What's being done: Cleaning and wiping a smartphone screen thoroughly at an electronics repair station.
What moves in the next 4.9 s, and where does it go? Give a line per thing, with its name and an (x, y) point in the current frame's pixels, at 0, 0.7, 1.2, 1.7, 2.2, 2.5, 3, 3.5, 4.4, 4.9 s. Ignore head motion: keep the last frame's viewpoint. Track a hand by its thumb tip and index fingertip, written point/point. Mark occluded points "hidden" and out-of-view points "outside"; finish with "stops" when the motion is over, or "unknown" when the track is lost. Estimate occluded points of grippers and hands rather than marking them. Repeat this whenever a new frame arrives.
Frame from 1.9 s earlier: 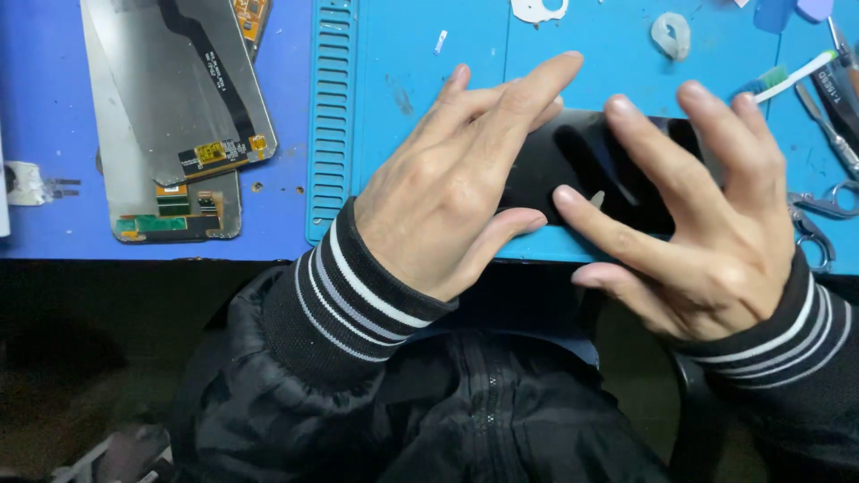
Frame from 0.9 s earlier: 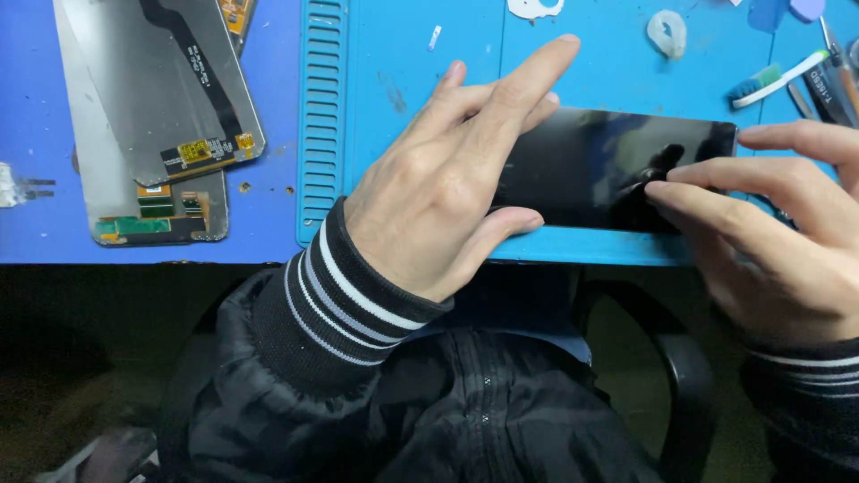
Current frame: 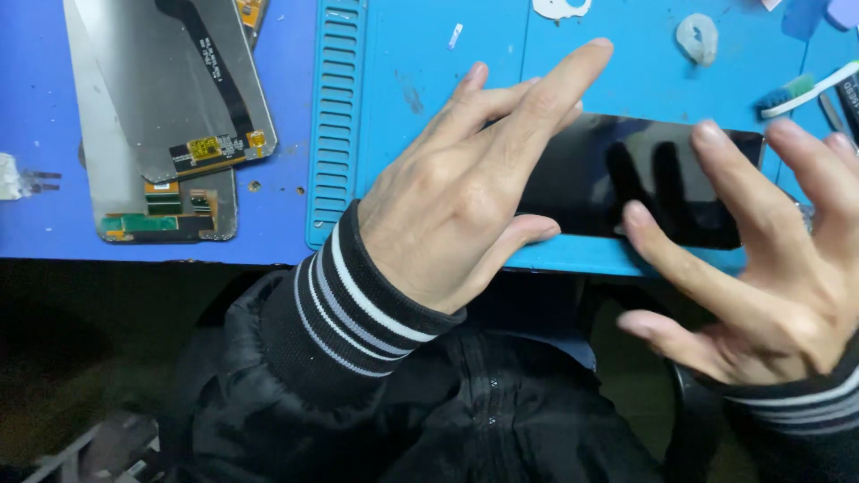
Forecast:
right hand: (627, 331)/(631, 214) (602, 305)/(609, 204) (617, 322)/(622, 233) (640, 284)/(628, 228) (711, 279)/(669, 230) (682, 314)/(635, 241) (638, 316)/(594, 231) (643, 317)/(613, 223) (606, 289)/(607, 192) (650, 300)/(640, 236)

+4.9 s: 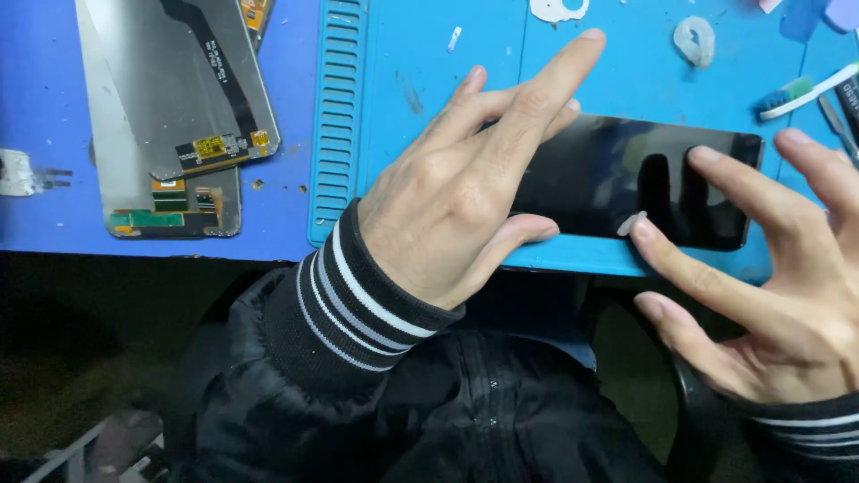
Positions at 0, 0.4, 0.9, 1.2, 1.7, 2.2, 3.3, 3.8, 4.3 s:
small translucent gray putty lump: (631, 223) (604, 211) (569, 195) (546, 185) (551, 202) (550, 182) (546, 190) (548, 185) (536, 189)
left hand: (555, 237)/(582, 52) (546, 228)/(565, 53) (522, 228)/(524, 55) (514, 225)/(518, 50) (507, 220)/(515, 75) (509, 217)/(536, 110) (511, 221)/(531, 111) (510, 225)/(530, 112) (509, 218)/(530, 114)
right hand: (651, 292)/(641, 228) (645, 215)/(633, 209) (588, 216)/(558, 210) (537, 283)/(526, 181) (561, 277)/(557, 208) (561, 264)/(550, 193) (547, 278)/(529, 192) (536, 268)/(530, 182) (544, 274)/(525, 194)

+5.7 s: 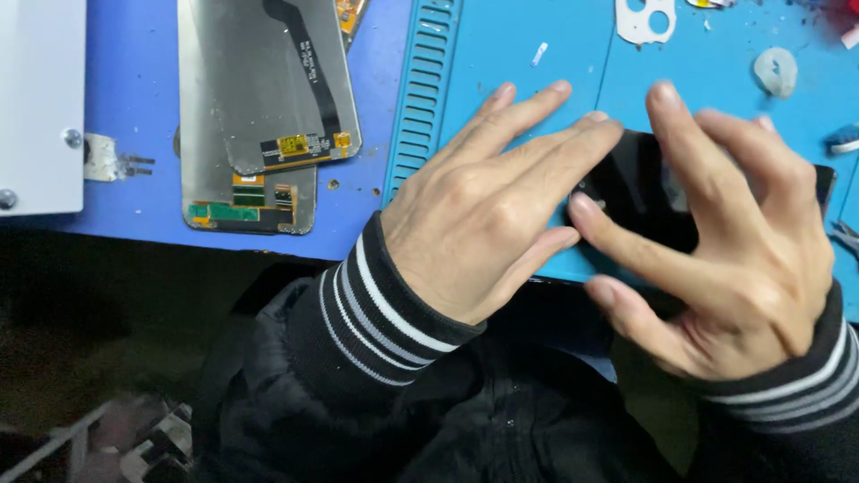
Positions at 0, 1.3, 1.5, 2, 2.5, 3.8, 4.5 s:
small translucent gray putty lump: (599, 205) (592, 215) (592, 223) (590, 245) (587, 266) (617, 233) (614, 228)
left hand: (576, 229)/(611, 128) (579, 294)/(610, 128) (587, 279)/(606, 125) (578, 280)/(605, 122) (596, 305)/(616, 125) (594, 303)/(605, 170) (588, 300)/(605, 167)
right hand: (598, 278)/(581, 201) (579, 314)/(582, 224) (567, 278)/(578, 175) (566, 276)/(586, 182) (618, 264)/(625, 245) (621, 298)/(618, 249) (600, 310)/(601, 244)

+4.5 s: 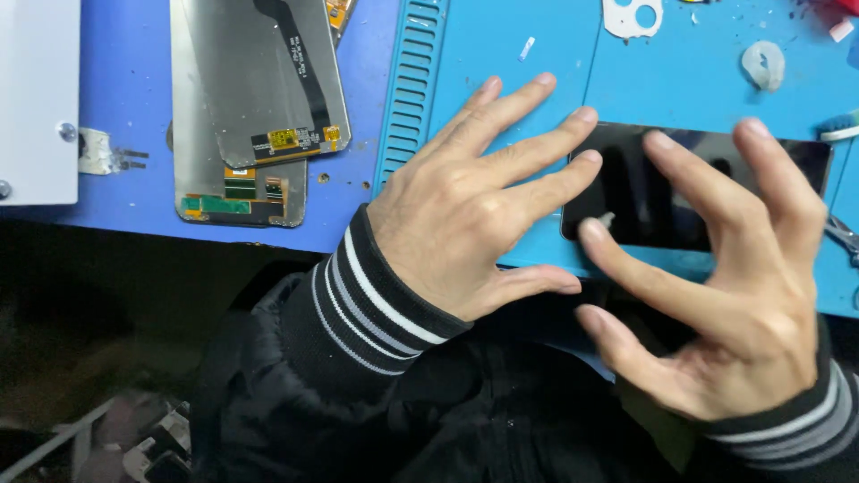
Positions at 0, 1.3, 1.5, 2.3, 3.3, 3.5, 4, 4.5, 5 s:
small translucent gray putty lump: (604, 220) hidden hidden hidden (624, 162) (638, 185) (630, 161) (639, 139) (625, 158)
left hand: (580, 293)/(594, 159) (592, 246)/(632, 89) (597, 240)/(636, 76) (598, 240)/(626, 77) (599, 234)/(621, 79) (596, 233)/(627, 68) (604, 234)/(635, 60) (585, 231)/(635, 52) (597, 237)/(631, 46)
right hand: (590, 302)/(591, 236) (663, 223)/(663, 215) (723, 234)/(727, 223) (665, 212)/(634, 195) (624, 216)/(600, 157) (683, 249)/(646, 198) (637, 218)/(608, 166) (608, 202)/(615, 137) (628, 217)/(641, 161)

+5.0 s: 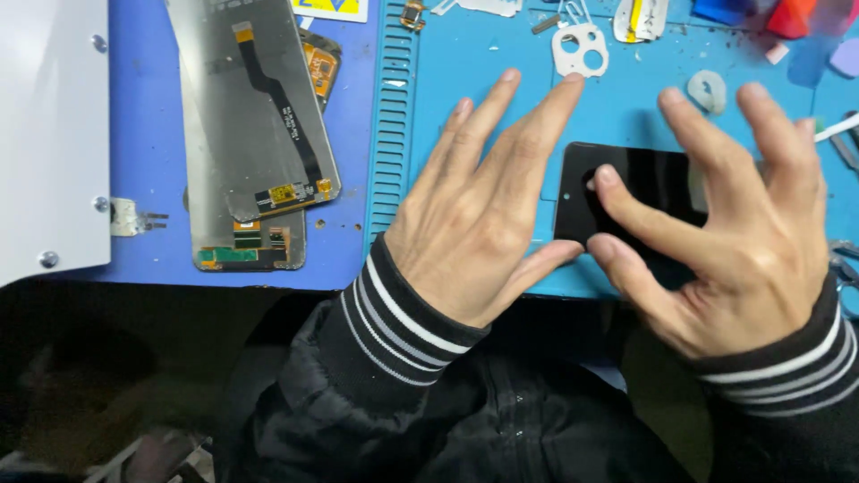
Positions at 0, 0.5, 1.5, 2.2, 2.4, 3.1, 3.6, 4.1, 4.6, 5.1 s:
small translucent gray putty lump: (592, 184) (602, 172) hidden (581, 184) (591, 165) (596, 166) (578, 167) (585, 159) (579, 158) (573, 156)
left hand: (578, 256)/(575, 93) (576, 249)/(575, 93) (570, 244)/(580, 121) (576, 256)/(576, 112) (595, 239)/(560, 76) (564, 233)/(566, 85) (569, 255)/(565, 83) (583, 254)/(570, 89) (575, 253)/(568, 96) (565, 243)/(570, 92)
right hand: (600, 238)/(606, 186) (584, 239)/(587, 175) (573, 240)/(561, 192) (579, 263)/(562, 200) (569, 225)/(563, 151) (558, 237)/(578, 163) (567, 241)/(594, 170) (581, 225)/(604, 157) (566, 201)/(585, 135) (559, 218)/(583, 142)

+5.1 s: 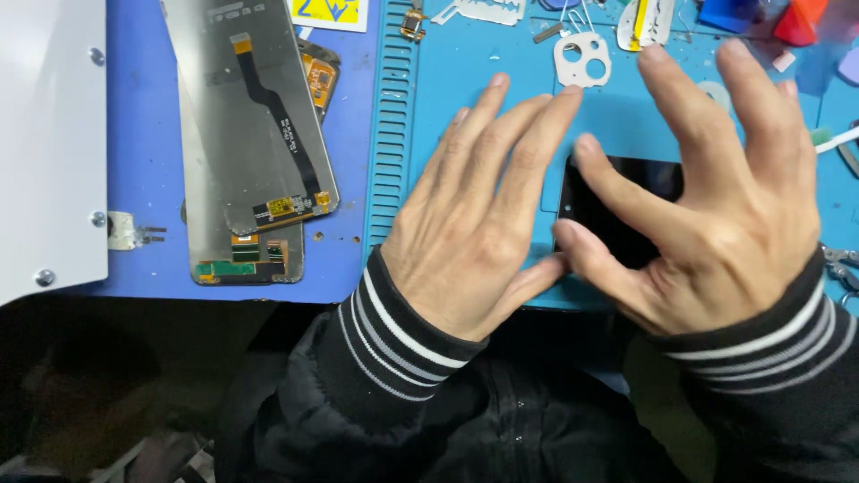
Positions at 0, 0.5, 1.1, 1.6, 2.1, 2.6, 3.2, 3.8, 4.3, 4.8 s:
small translucent gray putty lump: (574, 161) hidden hidden (606, 163) hidden hidden hidden hidden (630, 160) hidden
left hand: (568, 248)/(572, 98) (590, 269)/(569, 98) (584, 256)/(577, 154) (582, 263)/(568, 171) (587, 260)/(576, 146) (586, 256)/(576, 143) (583, 262)/(573, 147) (584, 263)/(575, 148) (582, 261)/(571, 152) (589, 263)/(579, 153)
right hand: (561, 224)/(585, 147) (666, 132)/(662, 124) (581, 194)/(578, 130) (609, 217)/(617, 166) (723, 175)/(727, 155) (624, 200)/(620, 145) (614, 214)/(628, 159) (601, 218)/(615, 160) (629, 216)/(636, 170) (613, 216)/(621, 155)

